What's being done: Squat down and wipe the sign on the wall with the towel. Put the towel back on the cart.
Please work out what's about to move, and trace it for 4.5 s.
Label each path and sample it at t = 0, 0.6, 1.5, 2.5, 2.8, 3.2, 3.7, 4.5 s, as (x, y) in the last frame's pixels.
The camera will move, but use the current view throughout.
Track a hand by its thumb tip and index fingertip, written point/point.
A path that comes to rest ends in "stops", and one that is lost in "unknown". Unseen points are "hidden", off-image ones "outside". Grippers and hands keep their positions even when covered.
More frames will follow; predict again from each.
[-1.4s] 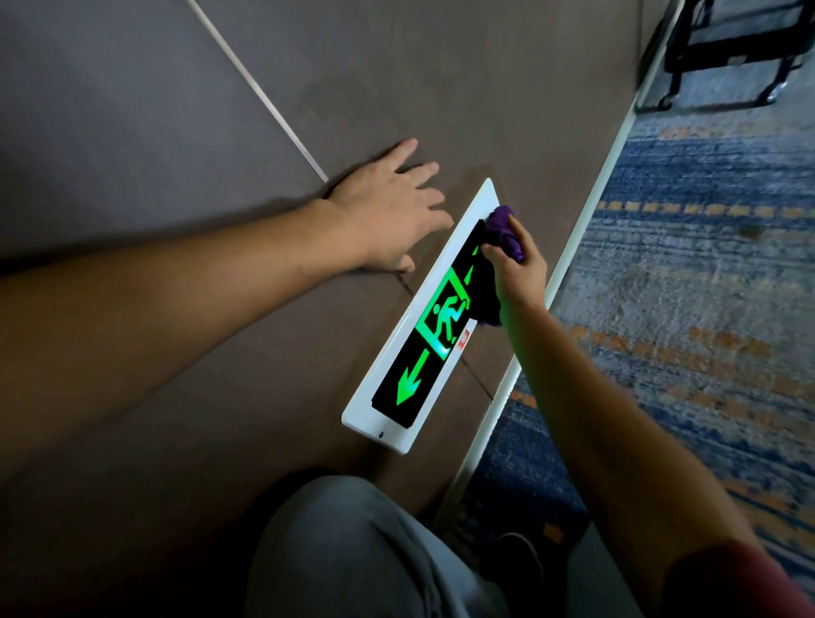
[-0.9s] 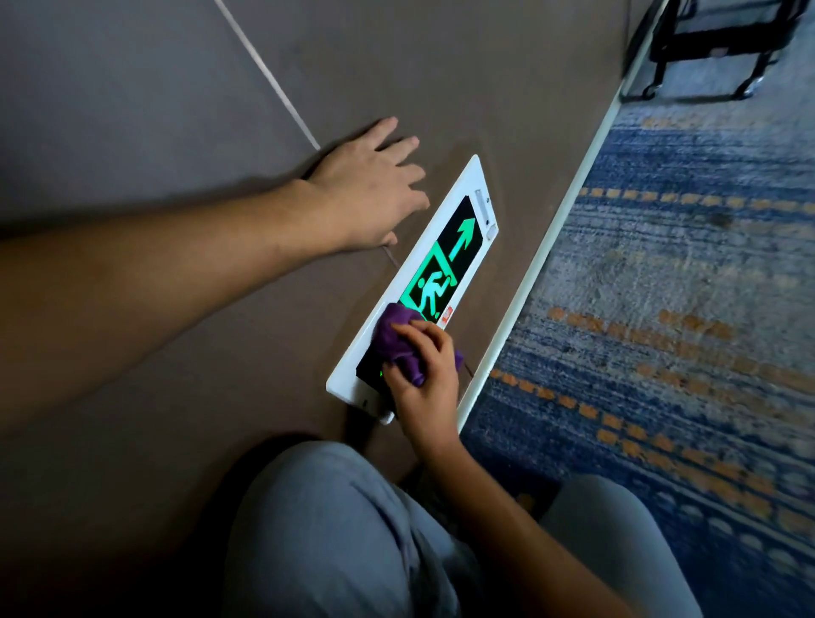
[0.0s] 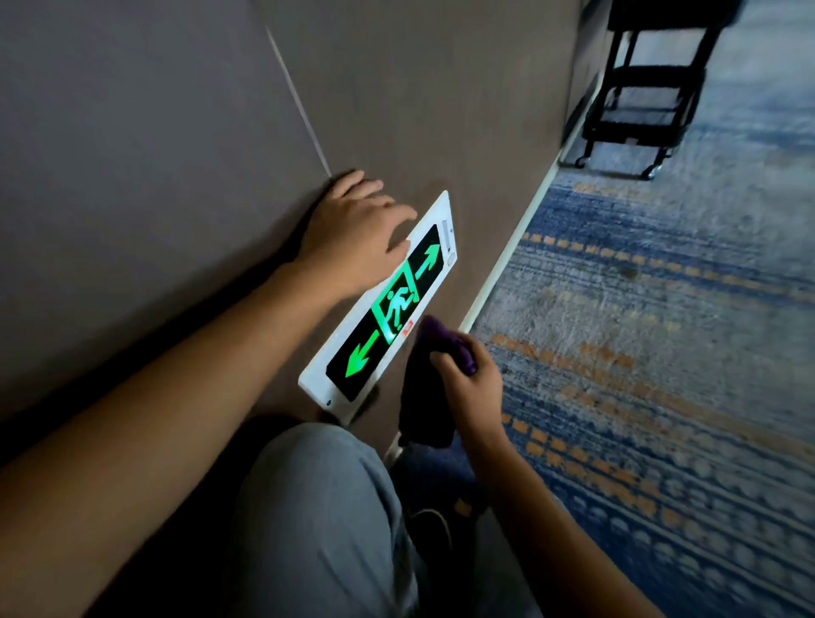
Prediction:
purple towel: (433, 378) (531, 268) hidden hidden hidden hidden outside outside
left hand: (411, 241)/(414, 214) (504, 246)/(521, 273) unknown
right hand: (438, 362)/(442, 340) (581, 239)/(553, 231) unknown

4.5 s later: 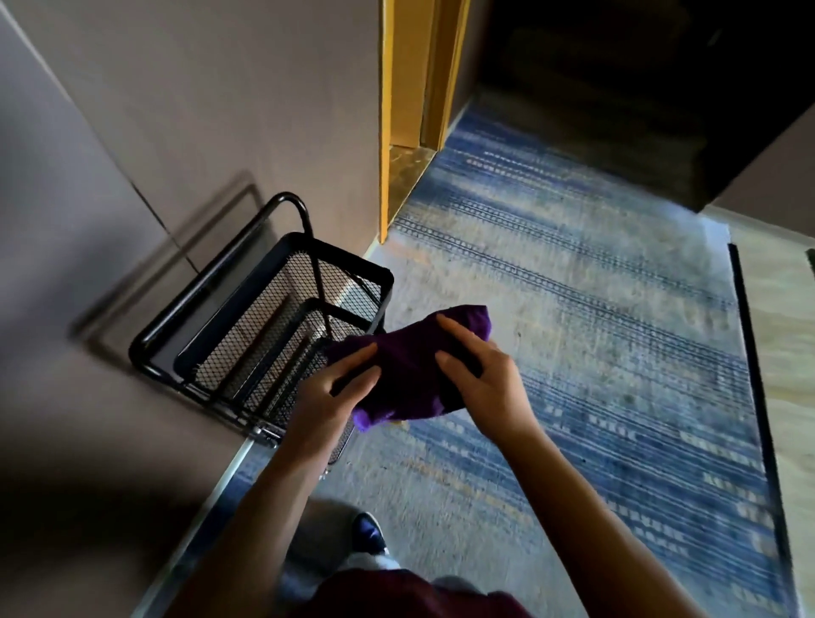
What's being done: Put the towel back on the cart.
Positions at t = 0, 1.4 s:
purple towel: (410, 366) (305, 330)
left hand: (379, 370)/(378, 345) (310, 351)/(282, 340)
right hand: (440, 353)/(440, 315) (320, 312)/(300, 288)

